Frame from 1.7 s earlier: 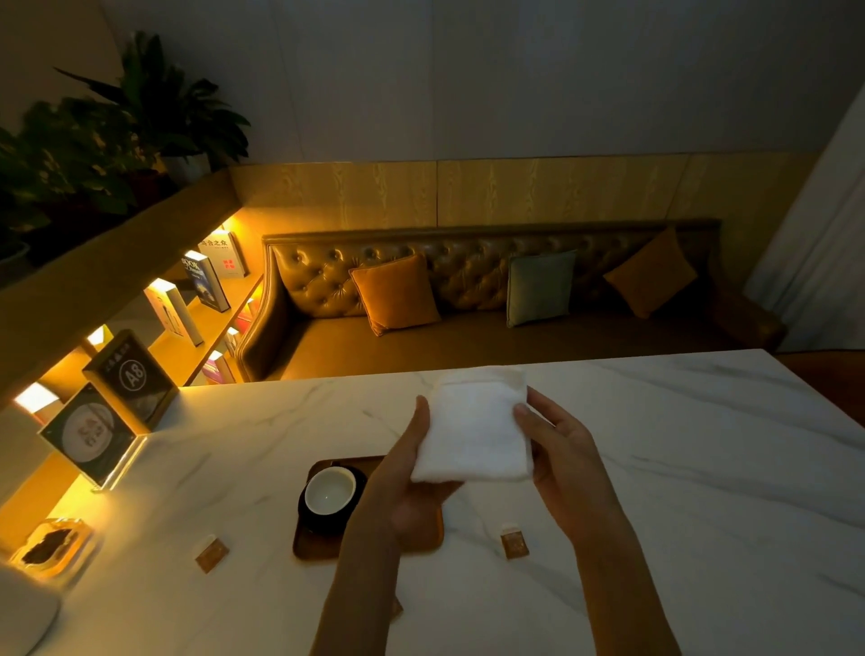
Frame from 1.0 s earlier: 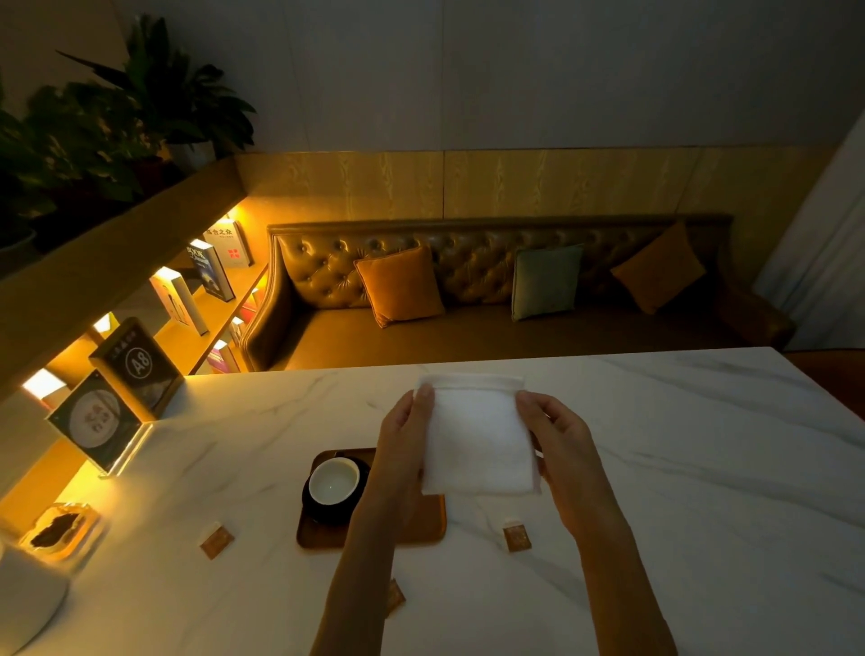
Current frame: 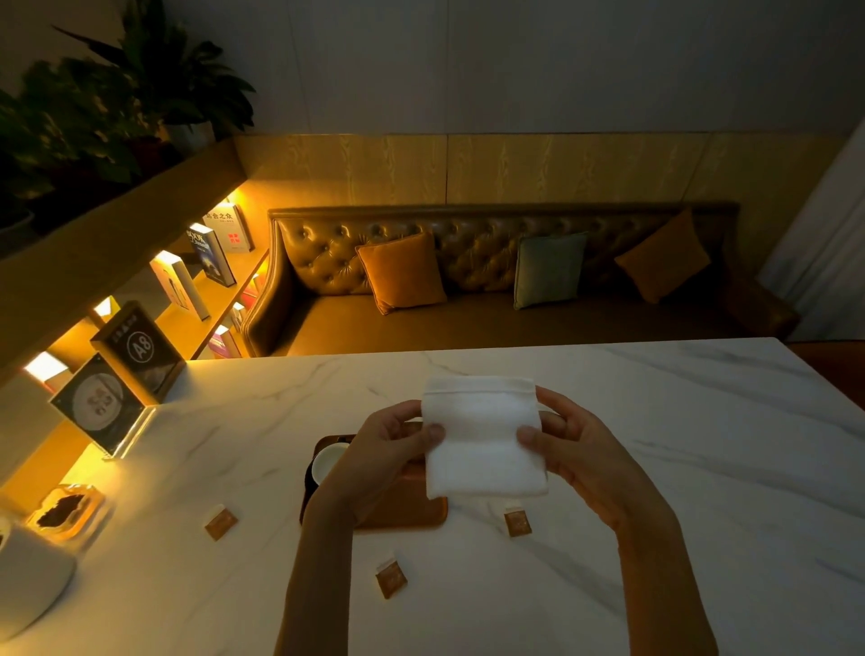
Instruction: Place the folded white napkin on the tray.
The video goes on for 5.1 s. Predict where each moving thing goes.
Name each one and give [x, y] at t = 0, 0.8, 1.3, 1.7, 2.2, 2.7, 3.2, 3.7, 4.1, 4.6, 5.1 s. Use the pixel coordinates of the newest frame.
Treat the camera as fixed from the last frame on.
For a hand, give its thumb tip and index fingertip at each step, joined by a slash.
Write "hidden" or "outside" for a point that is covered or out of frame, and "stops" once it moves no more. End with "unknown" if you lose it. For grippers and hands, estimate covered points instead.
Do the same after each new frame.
white napkin: [484, 437] [506, 435] [514, 435] [513, 430] [493, 411] [484, 425] [458, 449] [431, 493] [406, 489] [409, 499] [408, 500]
left hand: [440, 430]/[448, 408] [435, 416]/[469, 421] [447, 439]/[476, 459] [435, 442]/[477, 435] [451, 409]/[457, 399] [437, 398]/[455, 407] [417, 421]/[432, 433] [397, 466]/[400, 471] [381, 459]/[382, 463] [381, 476]/[388, 478] [393, 511]/[392, 479]
right hand: [521, 433]/[519, 388] [552, 430]/[552, 423] [557, 427]/[558, 429] [571, 437]/[548, 416] [544, 428]/[529, 398] [530, 402]/[516, 404] [492, 432]/[491, 418] [459, 477]/[451, 471] [428, 473]/[430, 470] [428, 483]/[433, 483] [424, 515]/[421, 479]

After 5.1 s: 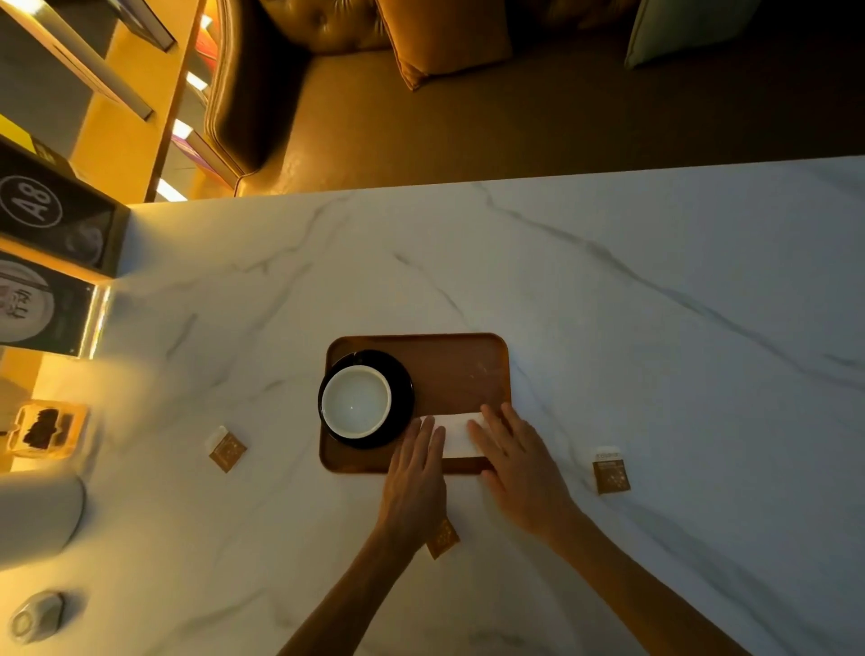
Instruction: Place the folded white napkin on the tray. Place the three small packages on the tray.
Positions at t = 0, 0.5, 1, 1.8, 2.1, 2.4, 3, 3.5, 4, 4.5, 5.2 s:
small brown and white packet: [445, 538] [445, 538] [445, 538] [393, 557] [266, 589] [148, 552] [123, 506] hidden hidden hidden hidden
small brown and white packet: [226, 449] [226, 449] [226, 449] [226, 449] [226, 449] [226, 449] [221, 459] [128, 512] [204, 590] [383, 553] [495, 504]
left hand: [440, 467]/[436, 421] [443, 479]/[433, 427] [404, 480]/[405, 469] [392, 570]/[398, 564] [257, 586]/[283, 571] [143, 546]/[167, 533] [127, 513]/[140, 493] [80, 502]/[134, 495] [191, 603]/[219, 579] [382, 559]/[407, 545] [494, 498]/[509, 495]
right hand: [482, 471]/[477, 421] [479, 485]/[472, 433] [497, 468]/[498, 464] [398, 574]/[401, 564] [267, 597]/[273, 584] [203, 511]/[214, 510] [207, 465]/[232, 453] [115, 514]/[134, 494] [200, 596]/[219, 575] [433, 553]/[433, 552] [622, 473]/[632, 477]

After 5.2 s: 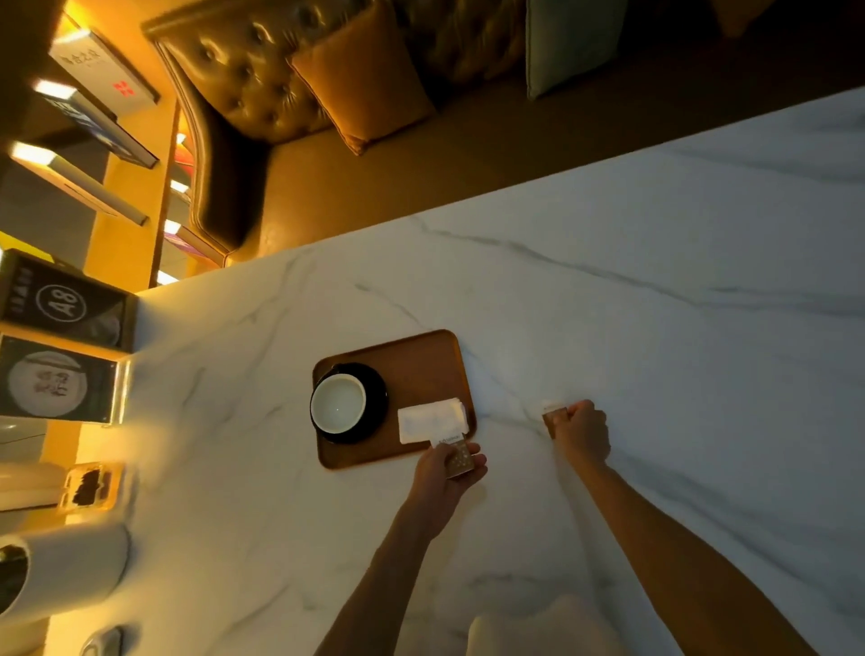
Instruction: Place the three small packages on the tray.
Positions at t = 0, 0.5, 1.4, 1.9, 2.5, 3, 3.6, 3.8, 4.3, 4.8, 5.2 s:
small brown and white packet: [458, 456] [451, 484] hidden hidden hidden hidden hidden hidden hidden hidden hidden
small brown and white packet: [556, 418] [553, 478] [484, 503] [461, 472] [523, 413] [515, 420] [519, 424] [517, 424] [485, 461] [460, 523] [429, 554]
left hand: [453, 449]/[467, 445] [445, 481]/[457, 470] [477, 512]/[488, 490] [467, 482]/[478, 464] [507, 419]/[511, 405] [506, 422]/[509, 410] [507, 431]/[506, 409] [500, 432]/[500, 407] [465, 454]/[471, 461] [438, 535]/[437, 518] [406, 575]/[403, 560]
right hand: [562, 414]/[573, 417] [555, 492]/[557, 494] [486, 534]/[496, 514] [469, 498]/[470, 492] [539, 414]/[532, 403] [530, 413]/[528, 408] [531, 418]/[529, 411] [530, 420]/[527, 414] [506, 461]/[496, 447] [482, 534]/[471, 527] [448, 572]/[442, 556]

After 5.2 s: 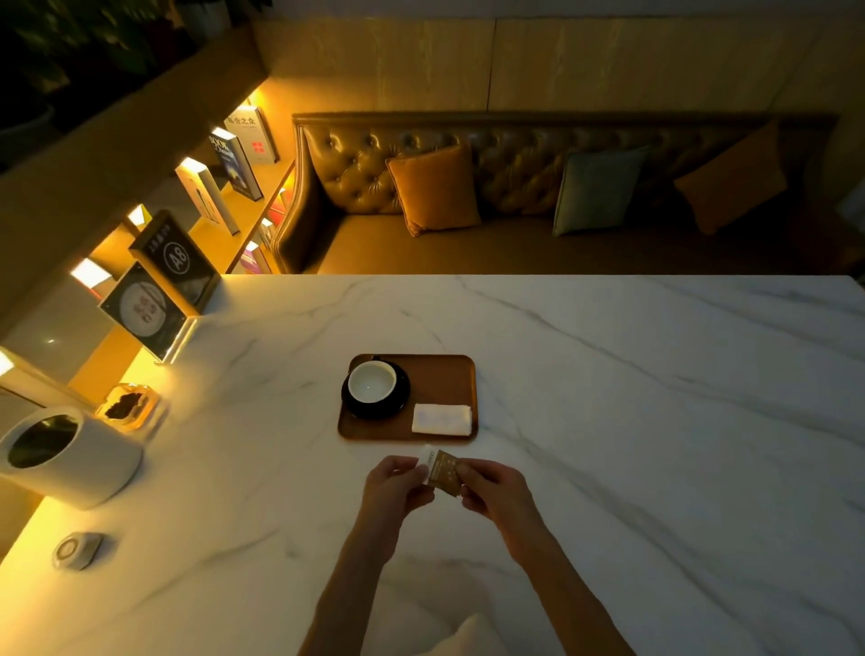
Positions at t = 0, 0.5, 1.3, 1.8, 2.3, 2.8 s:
small brown and white packet: [442, 469] [432, 436] [444, 374] [446, 380] stops
left hand: [426, 470]/[422, 467] [412, 438]/[412, 437] [428, 372]/[430, 374] [429, 380]/[432, 380] stops
right hand: [462, 468]/[456, 461] [450, 432]/[451, 427] [459, 369]/[461, 369] [460, 377]/[463, 378] stops

